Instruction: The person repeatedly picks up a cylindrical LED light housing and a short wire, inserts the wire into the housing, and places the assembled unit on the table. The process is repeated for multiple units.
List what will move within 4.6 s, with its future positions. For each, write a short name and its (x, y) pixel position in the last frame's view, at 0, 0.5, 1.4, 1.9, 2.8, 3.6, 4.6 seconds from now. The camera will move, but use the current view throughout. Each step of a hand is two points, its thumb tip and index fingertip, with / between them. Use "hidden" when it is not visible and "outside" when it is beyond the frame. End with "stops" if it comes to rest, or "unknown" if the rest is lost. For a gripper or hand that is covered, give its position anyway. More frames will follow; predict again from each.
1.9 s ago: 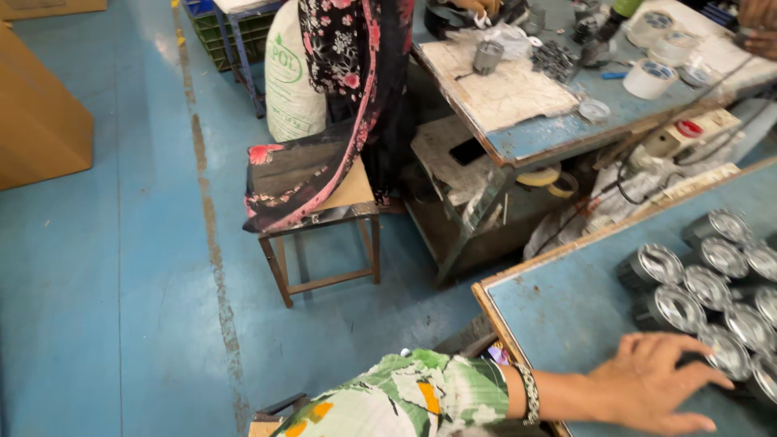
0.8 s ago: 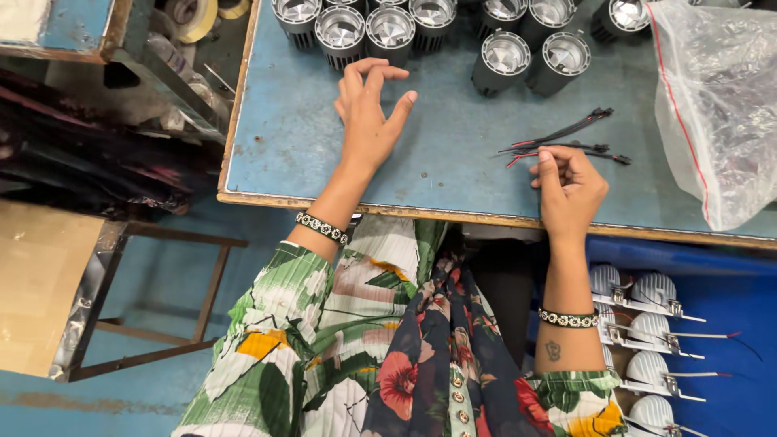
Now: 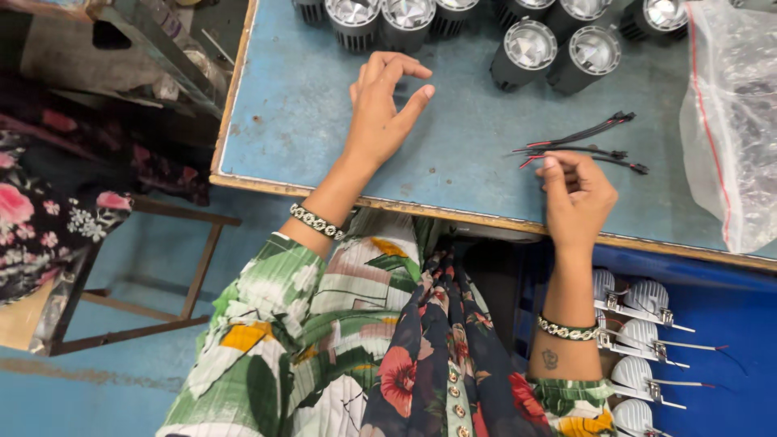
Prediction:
grey cylindrical LED housing: (524, 55) (531, 51) (520, 85) (495, 87) (487, 93) (494, 90) (471, 33)
short black wire with red tip: (585, 158) (589, 157) (599, 157) (586, 160) (574, 161) (583, 159) (518, 122)
left hand: (429, 94)/(423, 78) (523, 95)/(528, 23) (498, 135)/(521, 61) (489, 139)/(512, 63) (484, 139)/(507, 67) (492, 138)/(509, 65) (465, 21)/(493, 58)
right hand: (549, 158)/(550, 154) (548, 155)/(548, 152) (608, 162)/(605, 157) (617, 177)/(622, 168) (347, 197)/(304, 127) (587, 155)/(608, 134) (532, 163)/(531, 155)

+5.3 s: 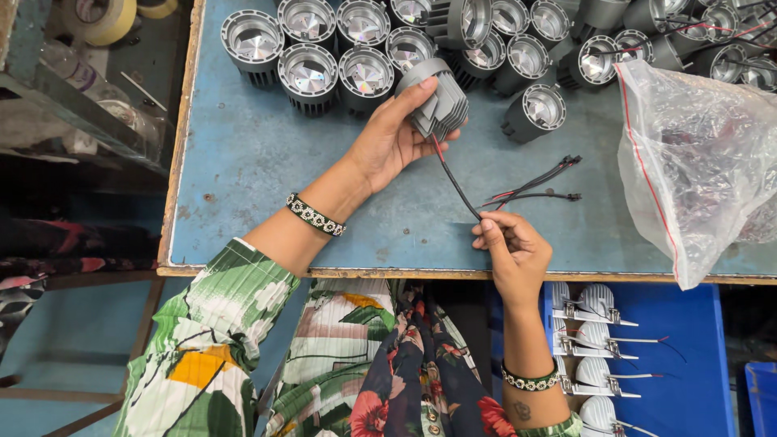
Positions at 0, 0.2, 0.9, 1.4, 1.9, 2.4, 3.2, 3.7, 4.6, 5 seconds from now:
grey cylindrical LED housing: (433, 100) (433, 99) (434, 99) (443, 116) (463, 135) (454, 137) (478, 166) (480, 149) (495, 175) (532, 179)
short black wire with red tip: (459, 189) (459, 188) (459, 185) (462, 192) (483, 190) (464, 199) (471, 206) (466, 184) (501, 183) (595, 134)
left hand: (424, 82)/(450, 98) (424, 82)/(449, 97) (425, 84)/(447, 94) (442, 112)/(449, 103) (466, 143)/(464, 123) (456, 140)/(461, 133) (482, 187)/(487, 132) (481, 159)/(466, 134) (484, 210)/(502, 147) (492, 197)/(484, 105)
right hand: (486, 222)/(484, 213) (487, 222)/(484, 214) (483, 221)/(483, 213) (485, 221)/(483, 215) (507, 224)/(510, 217) (480, 233)/(480, 221) (488, 227)/(497, 227) (476, 204)/(486, 203) (495, 187)/(501, 174) (631, 104)/(628, 100)

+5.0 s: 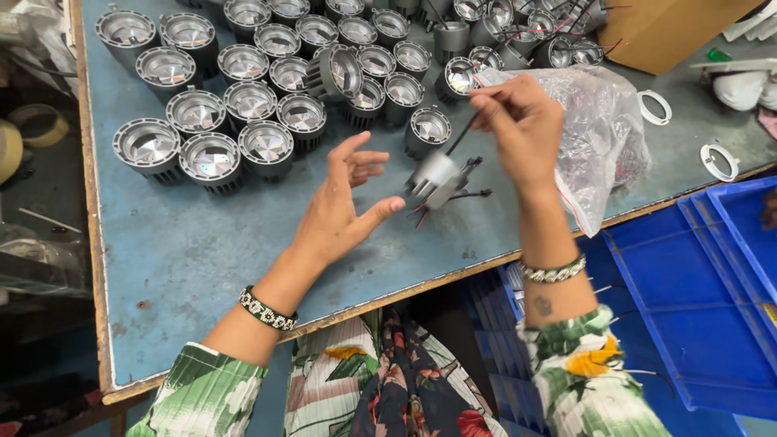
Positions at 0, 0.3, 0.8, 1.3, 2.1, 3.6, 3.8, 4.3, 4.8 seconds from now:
grey cylindrical LED housing: (435, 180) (504, 100) (510, 99) (510, 99) (534, 68) (505, 62) stops
grey cylindrical LED housing: (427, 132) (427, 132) (427, 132) (427, 132) (427, 132) (427, 132) (427, 132) (427, 132) (368, 177)
short black wire with red tip: (465, 129) (525, 75) hidden hidden hidden hidden hidden hidden hidden
clear plastic zip bag: (589, 140) (589, 140) (591, 129) (607, 139) (599, 147) stops
left hand: (402, 207)/(365, 136) (391, 200)/(371, 149) (392, 197)/(378, 153) (393, 199)/(385, 160) (396, 208)/(391, 167) (389, 202)/(384, 168) (387, 199)/(381, 166) (379, 188)/(369, 160) (385, 202)/(351, 130)
right hand: (479, 99)/(476, 96) (533, 46)/(533, 50) (520, 126)/(559, 94) (552, 147)/(573, 126) (532, 82)/(549, 69) (427, 48)/(447, 20) (428, 65)/(446, 25) (449, 101)/(450, 85) (443, 170)/(435, 159)

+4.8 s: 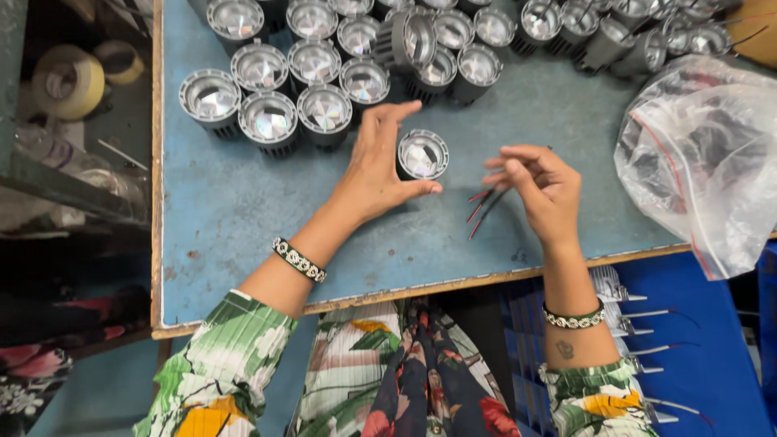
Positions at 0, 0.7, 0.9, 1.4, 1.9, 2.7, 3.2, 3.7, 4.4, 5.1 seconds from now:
grey cylindrical LED housing: (421, 157) (406, 146) (404, 144) (397, 138) (399, 137) (411, 145) (411, 146) (419, 155) (427, 162) (438, 172)
short black wire with red tip: (489, 206) (497, 192) (502, 183) (483, 173) (478, 162) (470, 176) (464, 181) (464, 185) (464, 193) (471, 198)
left hand: (437, 189)/(415, 105) (424, 172)/(403, 118) (386, 125)/(412, 129) (372, 116)/(408, 127) (370, 115)/(408, 127) (391, 128)/(411, 134) (398, 134)/(408, 137) (410, 145)/(412, 150) (423, 155)/(421, 159) (436, 166)/(441, 160)
right hand: (508, 164)/(502, 150) (536, 182)/(534, 174) (550, 180)/(551, 172) (512, 210)/(522, 204) (510, 207)/(519, 202) (498, 211)/(509, 206) (496, 213)/(508, 208) (481, 218)/(494, 212) (477, 220)/(489, 215) (480, 219)/(493, 220)

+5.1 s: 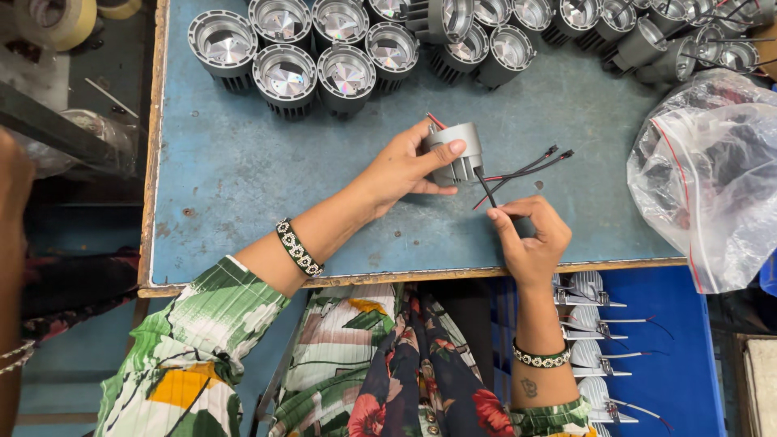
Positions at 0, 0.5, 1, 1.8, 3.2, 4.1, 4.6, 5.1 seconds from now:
grey cylindrical LED housing: (455, 153) (475, 170) (473, 157) (541, 132) (618, 66) stops
grey cylindrical LED housing: (506, 56) (506, 56) (506, 56) (506, 56) (514, 49) (443, 148) (433, 140) (437, 141)
short black wire with red tip: (483, 185) (483, 192) (531, 154) (618, 82) hidden (658, 34) stops
short black wire with red tip: (524, 172) (524, 172) (524, 172) (524, 172) (524, 172) (569, 156) (578, 151) (579, 153)
left hand: (457, 145)/(460, 140) (478, 172)/(477, 154) (475, 201)/(485, 163) (452, 148)/(444, 97) (461, 155)/(464, 131) (453, 181)/(452, 117) (445, 171)/(437, 103) (450, 173)/(444, 105)
right hand: (492, 206)/(505, 209) (487, 198)/(501, 197) (489, 170)/(496, 168) (584, 95)/(591, 104) (498, 73)/(520, 51) (548, 156)/(553, 144) (560, 158)/(562, 153) (557, 159)/(561, 154)

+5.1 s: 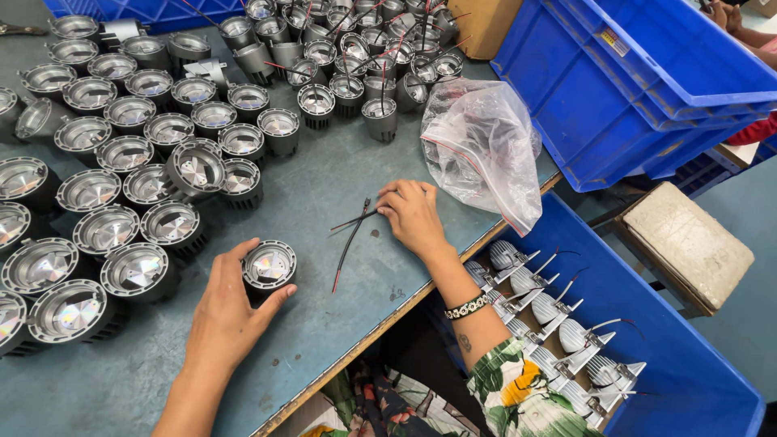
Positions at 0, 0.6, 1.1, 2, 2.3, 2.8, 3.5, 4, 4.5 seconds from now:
grey cylindrical LED housing: (268, 269) (278, 263) (217, 264) (220, 268) (242, 270) (274, 280) (271, 280) (275, 282) (287, 284)
short black wire with red tip: (368, 215) (398, 179) (320, 268) (285, 311) (290, 307) (302, 296) (300, 296) (301, 295) (275, 253)
left hand: (292, 289)/(251, 242) (300, 284)/(259, 237) (195, 258)/(231, 241) (204, 262)/(230, 247) (244, 264)/(247, 253) (281, 279)/(263, 265) (283, 276)/(263, 267) (289, 274)/(272, 268) (296, 279)/(284, 275)
right hand: (382, 209)/(381, 205) (392, 199)/(387, 186) (343, 291)/(340, 290) (326, 326)/(322, 322) (328, 323)/(324, 318) (327, 302)/(323, 298) (320, 299)/(317, 295) (320, 297)/(319, 294) (322, 298)/(327, 297)

